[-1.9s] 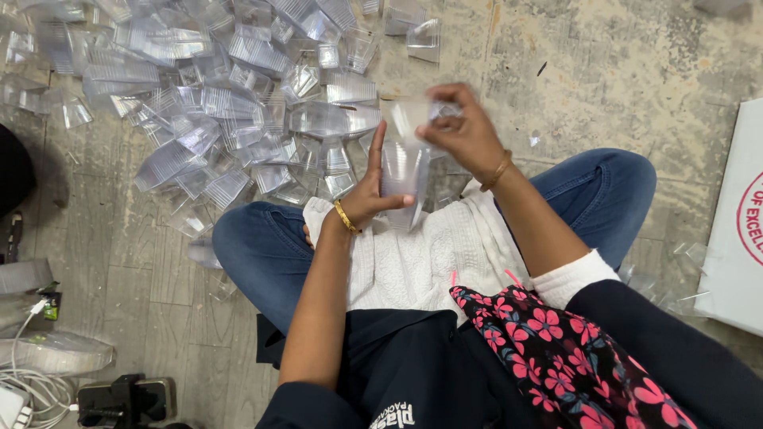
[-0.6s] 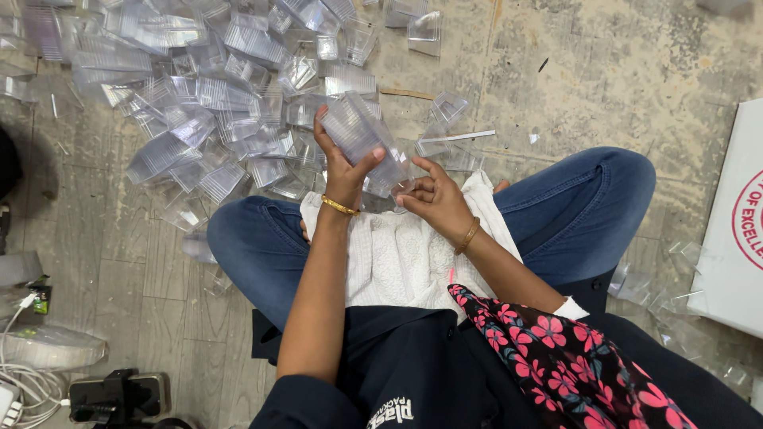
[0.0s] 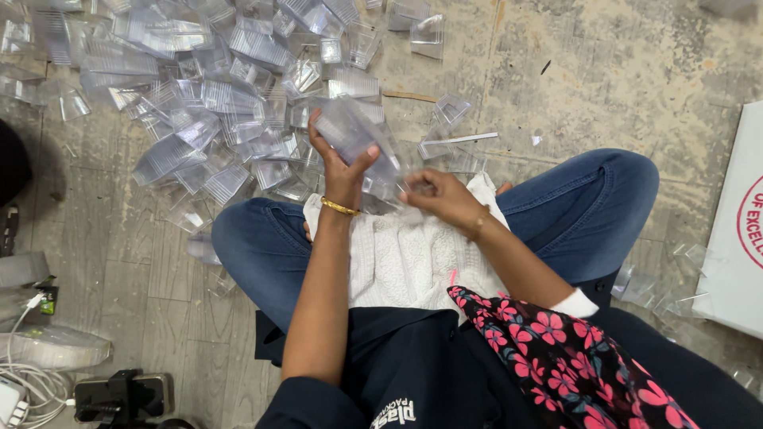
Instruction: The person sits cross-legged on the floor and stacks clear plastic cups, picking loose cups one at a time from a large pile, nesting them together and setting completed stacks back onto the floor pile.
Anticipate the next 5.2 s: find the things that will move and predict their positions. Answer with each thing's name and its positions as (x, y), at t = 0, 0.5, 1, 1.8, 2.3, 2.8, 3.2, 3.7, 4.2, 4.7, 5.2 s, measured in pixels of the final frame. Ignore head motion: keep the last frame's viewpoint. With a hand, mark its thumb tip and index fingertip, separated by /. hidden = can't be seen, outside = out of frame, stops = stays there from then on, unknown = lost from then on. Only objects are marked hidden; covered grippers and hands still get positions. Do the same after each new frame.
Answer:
stack of clear plastic cups: (361, 148) (405, 172) (381, 166) (382, 185) (385, 189) (548, 49) (662, 41) (701, 1) stops
left hand: (375, 152)/(319, 112) (404, 168)/(393, 121) (363, 142)/(363, 109) (364, 138)/(383, 137) (364, 144)/(388, 144) (319, 149)/(342, 135) (296, 178)/(310, 160) (98, 315)/(90, 317) (205, 175)/(139, 185) (326, 116)/(276, 74) (312, 170)/(284, 153)
right hand: (407, 199)/(408, 187) (426, 124)/(427, 118) (711, 175)/outside (449, 129)/(454, 125) (418, 174)/(400, 140) (502, 79)/(521, 62) (620, 63)/(660, 42) (534, 111)/(535, 91) (532, 122)/(535, 104) (538, 111)/(547, 89) (431, 185)/(432, 148)

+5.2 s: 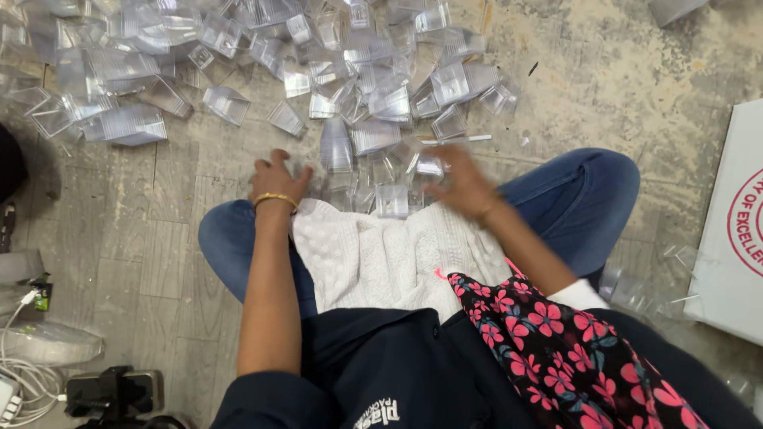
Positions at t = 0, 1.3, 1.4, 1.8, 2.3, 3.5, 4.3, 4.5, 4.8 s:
stack of clear plastic cups: hidden (393, 152) (389, 151) (366, 146) (387, 172) (382, 190) (334, 165) (339, 164) (350, 168)
left hand: (308, 171)/(281, 155) (337, 143)/(334, 125) (374, 165)/(371, 132) (352, 144)/(345, 126) (385, 156)/(390, 140) (378, 153)/(380, 153) (290, 138)/(311, 130) (301, 137)/(318, 126) (324, 135)/(333, 128)
right hand: (426, 187)/(427, 150) (408, 140)/(402, 133) (401, 150)/(396, 141) (399, 120)/(413, 91) (439, 152)/(424, 141) (460, 118)/(464, 112) (450, 154)/(446, 145) (446, 143)/(443, 129) (424, 166)/(424, 157)

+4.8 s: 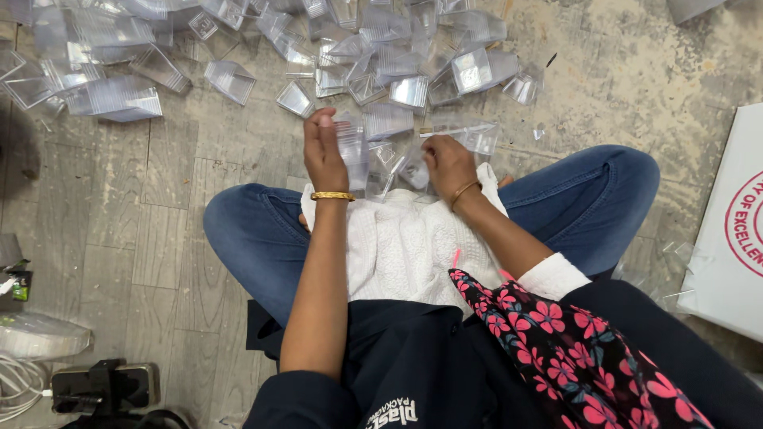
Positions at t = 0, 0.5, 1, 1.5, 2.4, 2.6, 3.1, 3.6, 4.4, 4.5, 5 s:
stack of clear plastic cups: (351, 155) (397, 178) (385, 174) (383, 157) (399, 168) (393, 169) (383, 141) (358, 151) (587, 57) (629, 51) (668, 23)
left hand: (326, 120)/(333, 112) (402, 151)/(407, 134) (382, 142)/(381, 130) (370, 134)/(379, 121) (385, 141)/(400, 127) (382, 134)/(399, 119) (357, 123)/(356, 91) (299, 117)/(347, 99) (300, 130)/(291, 115) (301, 142)/(276, 124) (335, 153)/(288, 127)
right hand: (424, 155)/(425, 146) (418, 145)/(417, 139) (427, 97)/(423, 91) (416, 52)/(414, 37) (453, 143)/(446, 134) (446, 141)/(436, 124) (397, 196)/(409, 158) (379, 220)/(371, 185) (629, 58)/(604, 44) (667, 47)/(634, 45) (627, 14)/(616, 11)

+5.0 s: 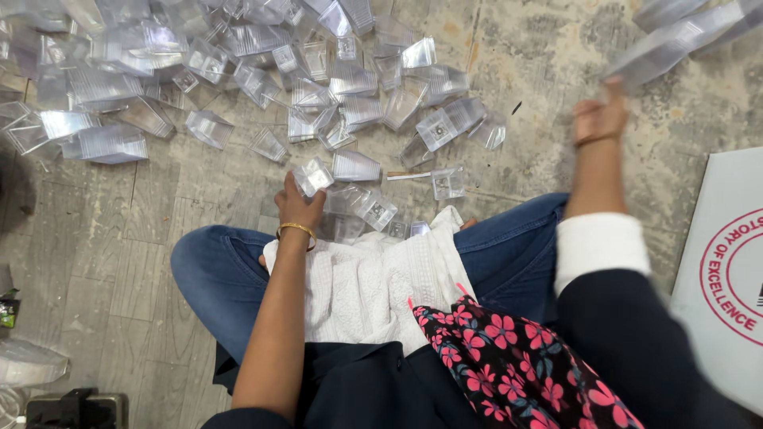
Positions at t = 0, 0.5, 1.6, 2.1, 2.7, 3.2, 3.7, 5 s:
stack of clear plastic cups: hidden hidden hidden (342, 173) (335, 169) (325, 164) (320, 164) (373, 199)
left hand: (327, 184)/(283, 159) (353, 182)/(326, 148) (335, 137)/(315, 133) (347, 164)/(341, 149) (331, 151)/(324, 143) (341, 150)/(316, 137) (322, 152)/(306, 140) (364, 170)/(384, 175)
right hand: (608, 56)/(599, 53) (419, 159)/(438, 115) (448, 148)/(446, 129) (449, 174)/(448, 167) (420, 204)/(441, 170) (419, 192)/(423, 169) (386, 234)/(386, 202) (412, 211)/(407, 181)

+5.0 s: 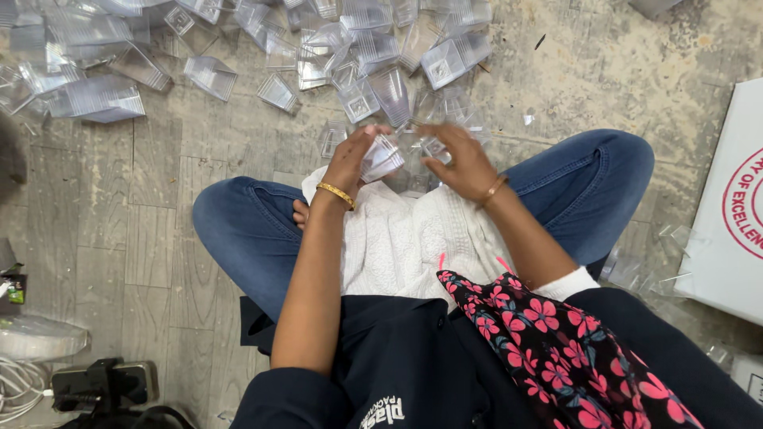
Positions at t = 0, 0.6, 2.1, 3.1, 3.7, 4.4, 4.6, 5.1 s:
stack of clear plastic cups: (380, 157) (378, 162) (405, 174) (403, 184) (378, 187) (381, 167) (378, 160) (376, 160)
clear plastic cup: hidden hidden hidden (432, 170) (477, 147) stops
left hand: (371, 127)/(390, 132) (389, 144)/(392, 135) (403, 161)/(418, 140) (402, 171)/(420, 161) (384, 148)/(381, 124) (361, 129)/(380, 127) (356, 121)/(373, 121) (360, 118)/(373, 118)
right hand: (420, 169)/(413, 137) (460, 135)/(454, 126) (462, 123)/(441, 156) (441, 196)/(431, 149) (477, 176)/(480, 126) (512, 101)/(493, 83) (692, 127)/(685, 118) (516, 126)/(517, 110)

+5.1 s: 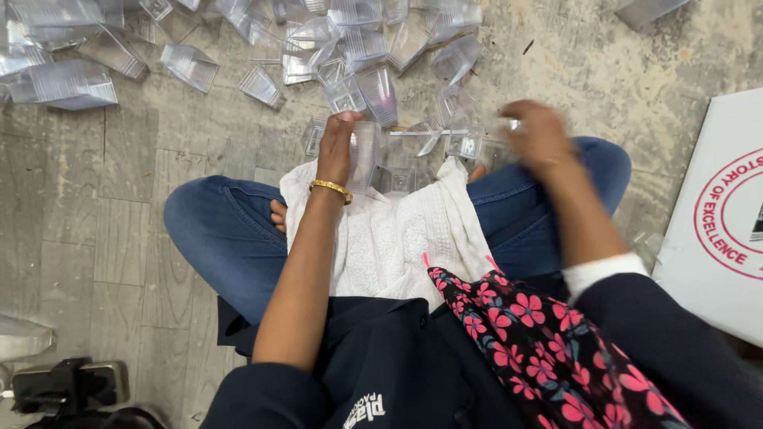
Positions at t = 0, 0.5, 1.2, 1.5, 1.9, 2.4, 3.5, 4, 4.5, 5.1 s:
stack of clear plastic cups: (362, 157) (368, 165) (380, 158) (382, 158) (384, 162) (386, 156) (601, 18) outside outside outside
short stack of clear cups: (454, 57) (454, 57) (451, 55) (477, 88) (471, 96) (396, 124) hidden hidden hidden hidden
left hand: (347, 114)/(360, 115) (359, 125)/(370, 125) (384, 137)/(386, 120) (383, 136)/(385, 119) (386, 138)/(389, 121) (366, 121)/(387, 105) (309, 130)/(336, 120) (265, 160)/(293, 152) (258, 162)/(265, 152) (327, 120)/(326, 113)
right hand: (502, 129)/(504, 113) (465, 113)/(464, 103) (443, 68)/(455, 49) (491, 70)/(491, 70) (480, 89)/(475, 88) (441, 112)/(423, 95) (577, 57)/(613, 39) outside/(706, 5) outside (413, 97)/(407, 64)

